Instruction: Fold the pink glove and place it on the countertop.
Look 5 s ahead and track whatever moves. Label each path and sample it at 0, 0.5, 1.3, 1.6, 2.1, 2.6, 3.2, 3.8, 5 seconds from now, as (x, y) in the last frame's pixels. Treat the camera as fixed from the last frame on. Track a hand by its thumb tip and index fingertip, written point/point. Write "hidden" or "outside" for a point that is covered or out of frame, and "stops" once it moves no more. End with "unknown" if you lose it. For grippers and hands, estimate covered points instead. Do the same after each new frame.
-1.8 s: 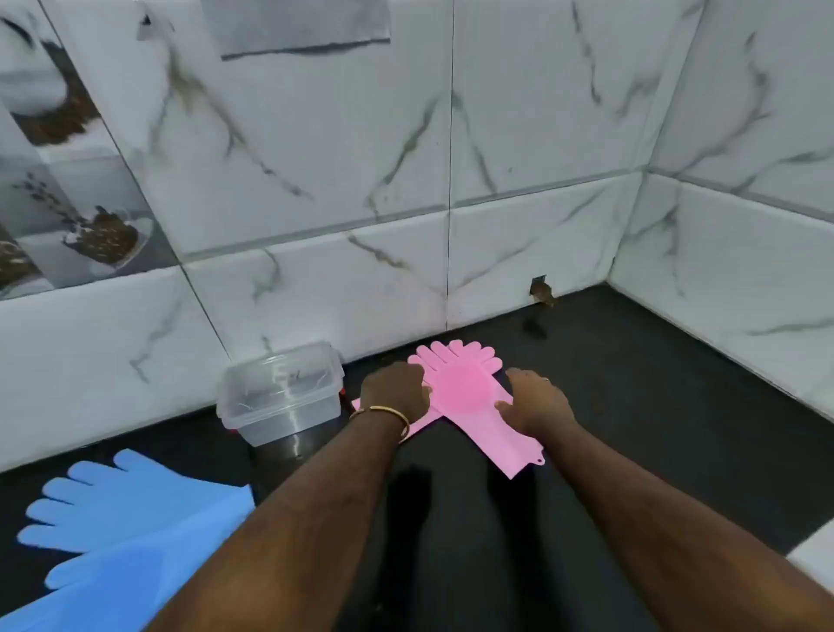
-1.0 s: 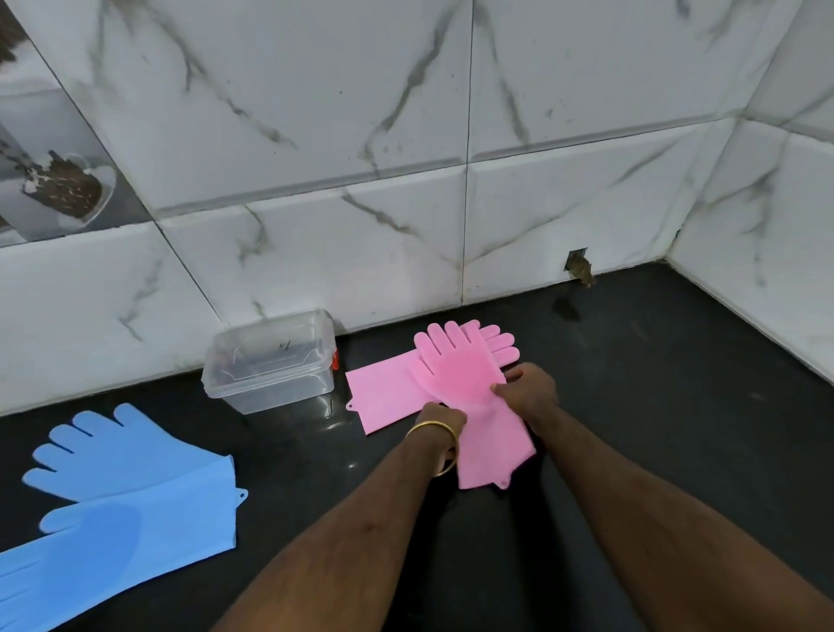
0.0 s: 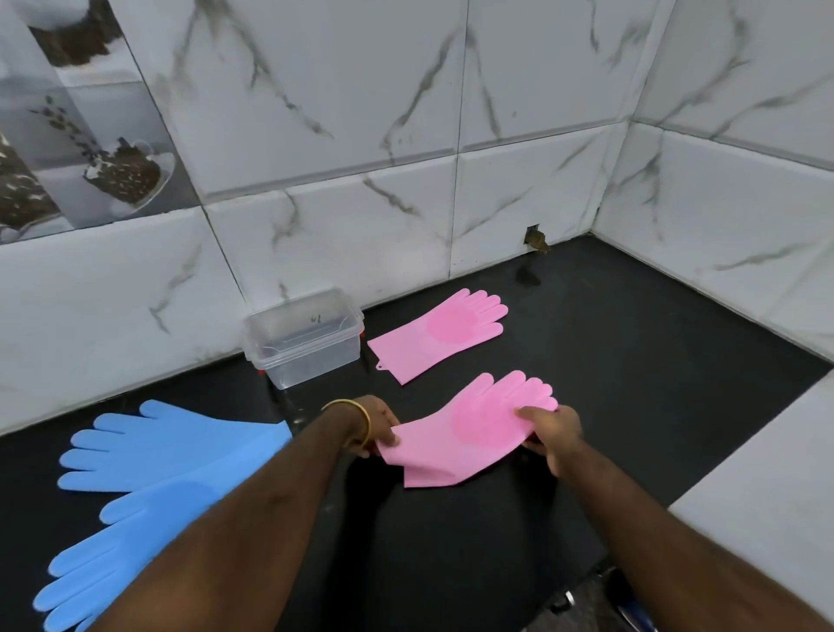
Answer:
pink rubber glove: (469, 431) (456, 420) (452, 430) (452, 430) (452, 430) (452, 430) (452, 430) (452, 430) (459, 422)
pink rubber glove: (438, 334) (438, 334) (438, 334) (458, 312) (455, 314) (474, 287) (493, 373) (480, 401) (473, 405)
left hand: (395, 443)/(398, 437) (390, 459)/(383, 433) (418, 380)/(411, 378) (429, 384)/(409, 366) (411, 303)/(425, 298) (404, 276)/(390, 251) (421, 419)/(397, 372) (413, 456)/(381, 410) (394, 455)/(370, 441)
right hand: (521, 411)/(526, 407) (521, 408)/(529, 404) (497, 341)/(492, 345) (504, 344)/(488, 337) (486, 321)/(486, 323) (506, 280)/(496, 275) (516, 346)/(503, 335) (494, 371)/(482, 362) (447, 469)/(424, 425)

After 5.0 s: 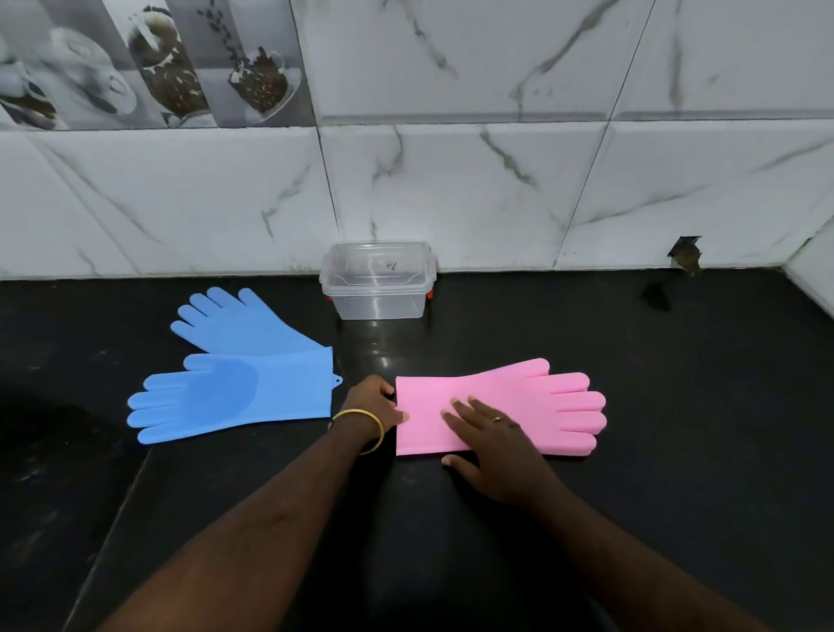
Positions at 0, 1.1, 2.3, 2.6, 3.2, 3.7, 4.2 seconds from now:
pink rubber glove: (493, 420) (535, 405) (597, 320) (552, 315) (537, 385) (539, 382) (554, 390)
pink rubber glove: (495, 409) (534, 397) (600, 318) (555, 314) (540, 388) (541, 385) (555, 393)
left hand: (407, 420)/(392, 397) (490, 346)/(473, 361) (586, 326)/(599, 313) (590, 344)/(589, 347) (551, 436)/(573, 417) (550, 461)/(568, 413) (493, 377)/(464, 312)
right hand: (445, 457)/(444, 405) (523, 395)/(509, 396) (648, 287)/(563, 314) (577, 318)/(587, 289) (598, 404)/(595, 397) (591, 407)/(593, 376) (522, 374)/(555, 326)

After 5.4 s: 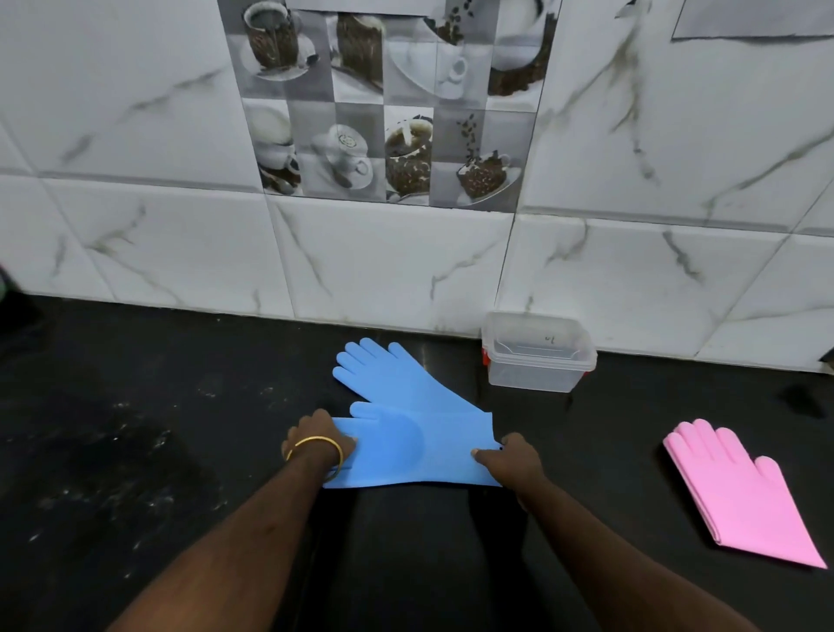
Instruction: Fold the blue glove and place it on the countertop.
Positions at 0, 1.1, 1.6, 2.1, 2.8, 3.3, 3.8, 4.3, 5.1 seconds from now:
blue rubber glove: (407, 446) (514, 469) (570, 503) (574, 503) (567, 513) stops
blue rubber glove: (397, 379) (397, 379) (397, 379) (397, 379) (410, 394) (412, 384) (419, 397) (461, 386) (548, 464)
left hand: (355, 437)/(320, 421) (453, 451)/(434, 449) (500, 477)/(483, 463) (546, 523)/(535, 465) (449, 430)/(423, 433) (432, 397)/(435, 398) (426, 421)/(436, 417) (373, 407)/(443, 378) (429, 495)/(482, 437)
right hand: (472, 452)/(502, 446) (604, 462)/(607, 450) (678, 520)/(676, 503) (630, 528)/(631, 472) (532, 485)/(544, 453) (480, 415)/(473, 437) (455, 396)/(450, 400) (493, 377)/(484, 372) (673, 480)/(659, 463)

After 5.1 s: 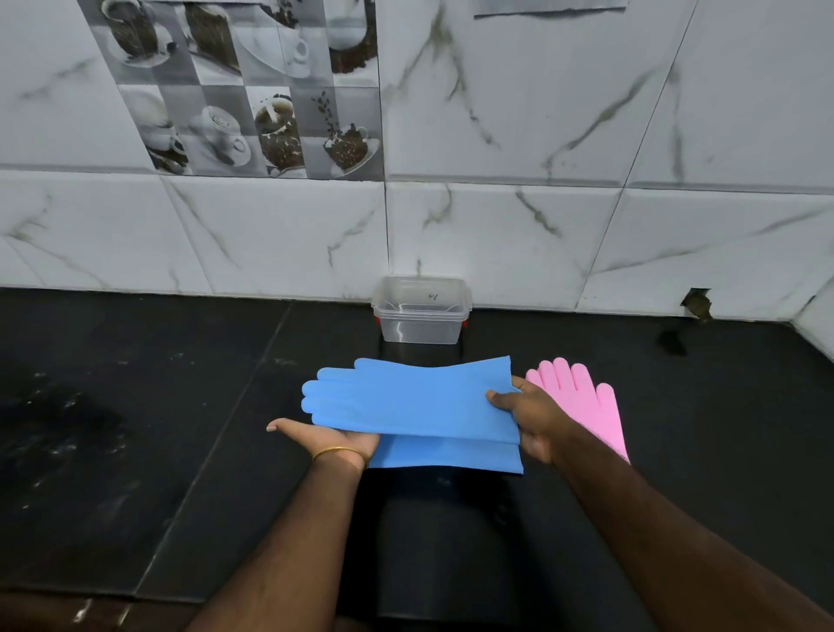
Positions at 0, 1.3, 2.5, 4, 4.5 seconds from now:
blue rubber glove: (437, 452) (437, 452) (430, 443) (422, 434) (392, 427)
blue rubber glove: (410, 399) (426, 430) (428, 430) (424, 429) (393, 426)
left hand: (271, 416)/(330, 371) (346, 418)/(338, 418) (352, 428)/(336, 427) (457, 422)/(444, 419) (413, 363)/(441, 412)
right hand: (486, 394)/(482, 384) (499, 420)/(511, 405) (517, 422)/(515, 407) (499, 431)/(502, 425) (437, 394)/(432, 381)

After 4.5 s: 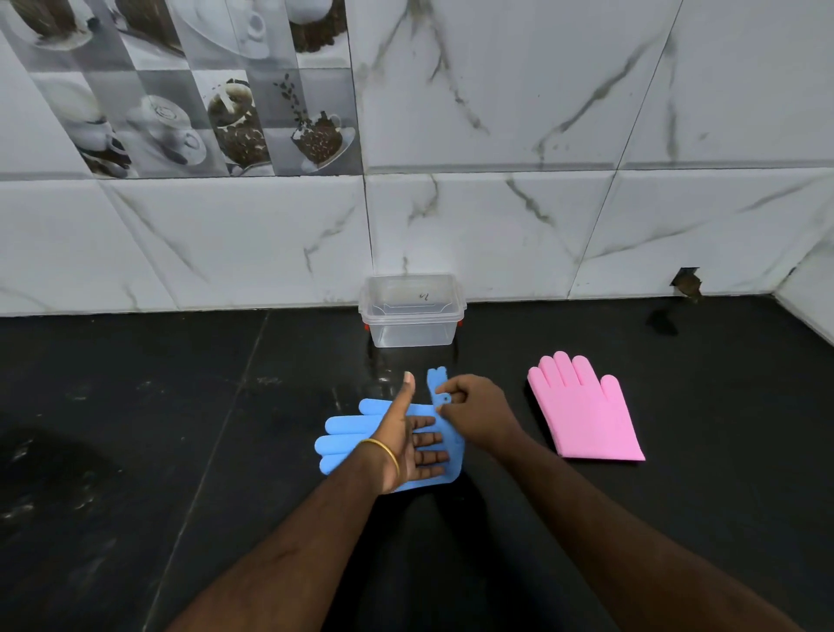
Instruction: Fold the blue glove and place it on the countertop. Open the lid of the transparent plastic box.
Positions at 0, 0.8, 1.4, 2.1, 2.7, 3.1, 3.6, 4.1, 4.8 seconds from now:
blue rubber glove: (397, 446) (393, 444) (394, 445) (390, 448) (359, 424) (335, 394) (300, 398) (287, 427) (283, 427)
blue rubber glove: (395, 440) (391, 448) (392, 449) (388, 452) (361, 424) (339, 395) (303, 400) (289, 429) (289, 430)
left hand: (416, 377)/(448, 425) (382, 436)/(364, 413) (381, 440)/(383, 421) (382, 440)/(385, 423) (354, 402)/(357, 405) (246, 364)/(329, 408) (281, 398)/(276, 384) (260, 431)/(246, 417) (309, 367)/(269, 350)
right hand: (445, 408)/(437, 394) (410, 485)/(392, 455) (422, 499)/(429, 498) (425, 506)/(404, 460) (388, 426)/(375, 411) (345, 369)/(336, 367) (314, 393)/(317, 392) (303, 430)/(305, 426) (374, 396)/(385, 389)

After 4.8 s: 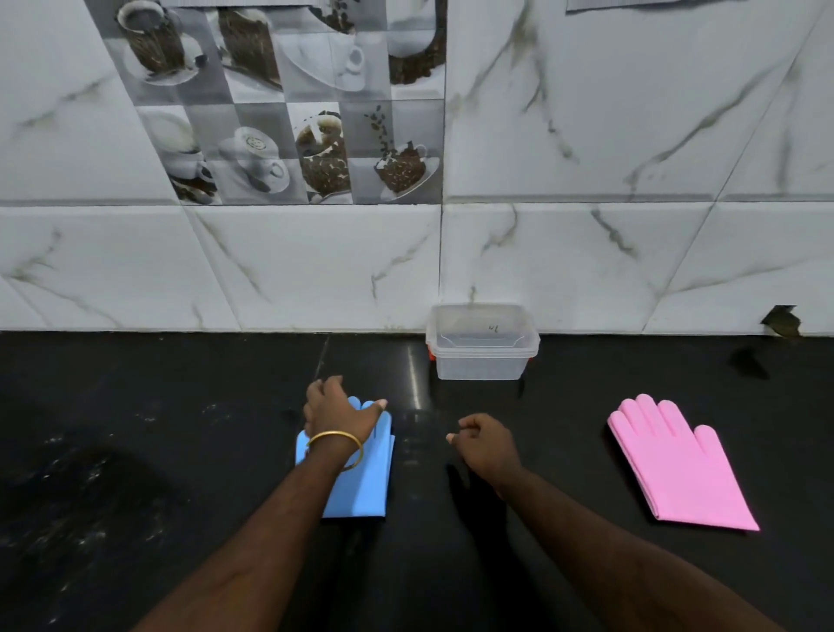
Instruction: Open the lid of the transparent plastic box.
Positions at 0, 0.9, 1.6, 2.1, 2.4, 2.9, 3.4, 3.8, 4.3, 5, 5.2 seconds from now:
blue rubber glove: (354, 465) (339, 454) stops
transparent plastic box: (481, 352) (483, 366) (485, 443) (493, 458) (495, 456) (496, 457) (493, 455) (492, 460) (493, 451) (502, 452) (502, 452)
transparent plastic lid: (482, 328) (484, 344) (485, 417) (494, 432) (498, 430) (496, 428) (493, 427) (496, 430) (555, 426) (584, 331) (536, 322)
left hand: (383, 402)/(340, 381) (446, 366)/(448, 355) (447, 459)/(445, 444) (406, 433)/(418, 445) (419, 453)/(428, 454) (423, 457)/(429, 450) (423, 458)/(428, 449) (414, 449)/(424, 448) (443, 457)/(414, 445) (525, 375)/(534, 411) (483, 367)/(491, 373)
right hand: (450, 437)/(459, 429) (525, 381)/(517, 377) (524, 470)/(518, 460) (483, 489)/(480, 453) (417, 447)/(412, 427) (418, 463)/(424, 404) (413, 461)/(421, 405) (431, 423)/(432, 387) (492, 387)/(478, 355) (638, 252)/(607, 235) (607, 267)/(588, 251)

